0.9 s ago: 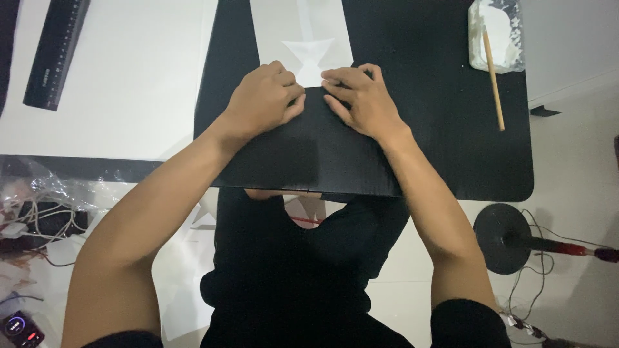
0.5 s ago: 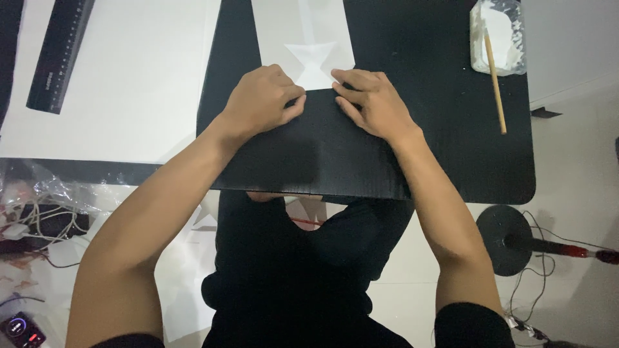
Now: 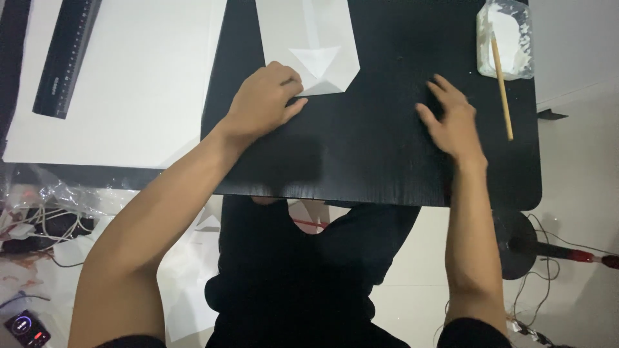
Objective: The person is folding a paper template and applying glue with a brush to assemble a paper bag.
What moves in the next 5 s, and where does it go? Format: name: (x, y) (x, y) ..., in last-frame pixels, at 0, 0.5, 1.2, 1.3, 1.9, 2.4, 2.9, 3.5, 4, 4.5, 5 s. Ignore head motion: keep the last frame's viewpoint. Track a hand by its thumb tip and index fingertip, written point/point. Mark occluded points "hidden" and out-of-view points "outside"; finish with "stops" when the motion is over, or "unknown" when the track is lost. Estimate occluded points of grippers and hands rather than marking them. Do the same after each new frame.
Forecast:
white folded paper bag: (309, 46) (310, 49) (309, 47) (309, 47) (309, 48) (309, 48) (310, 48) (309, 48) (310, 53) (311, 57) (311, 61)
wooden glue brush: (501, 82) (514, 77) (506, 75) (507, 75) (502, 79) (500, 79) (507, 84) (567, 64) (575, 61) (570, 66) (451, 115)
left hand: (304, 101)/(299, 92) (305, 99)/(301, 100) (305, 97)/(299, 99) (305, 97)/(299, 99) (305, 96)/(299, 99) (304, 96)/(299, 99) (304, 95)/(298, 98) (304, 97)/(299, 99) (305, 99)/(300, 100) (306, 102)/(302, 101) (310, 106)/(307, 103)
right hand: (418, 107)/(427, 83) (490, 88)/(533, 76) (506, 76)/(509, 65) (505, 76)/(505, 68) (496, 77)/(509, 67) (494, 75)/(504, 68) (500, 76)/(505, 75) (548, 54)/(546, 51) (573, 57)/(566, 56) (582, 73)/(569, 70) (452, 110)/(448, 111)

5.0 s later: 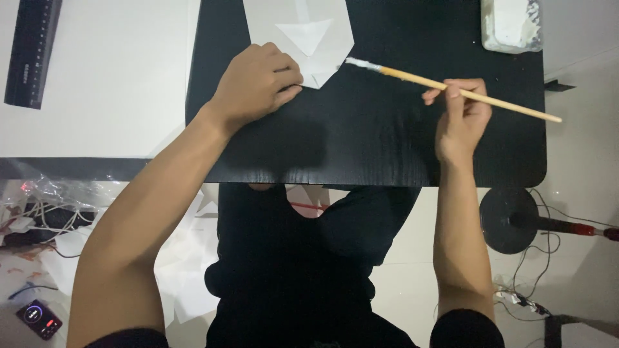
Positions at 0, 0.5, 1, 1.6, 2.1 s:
wooden glue brush: (453, 90) (431, 102) (432, 100) (421, 90) (407, 92)
left hand: (301, 86)/(298, 82) (306, 85)/(303, 85) (306, 85)/(300, 86) (298, 88)/(290, 78) (297, 83)/(286, 75)
right hand: (454, 84)/(449, 86) (427, 98)/(422, 98) (424, 97)/(421, 93) (404, 86)/(398, 83) (386, 89)/(380, 85)

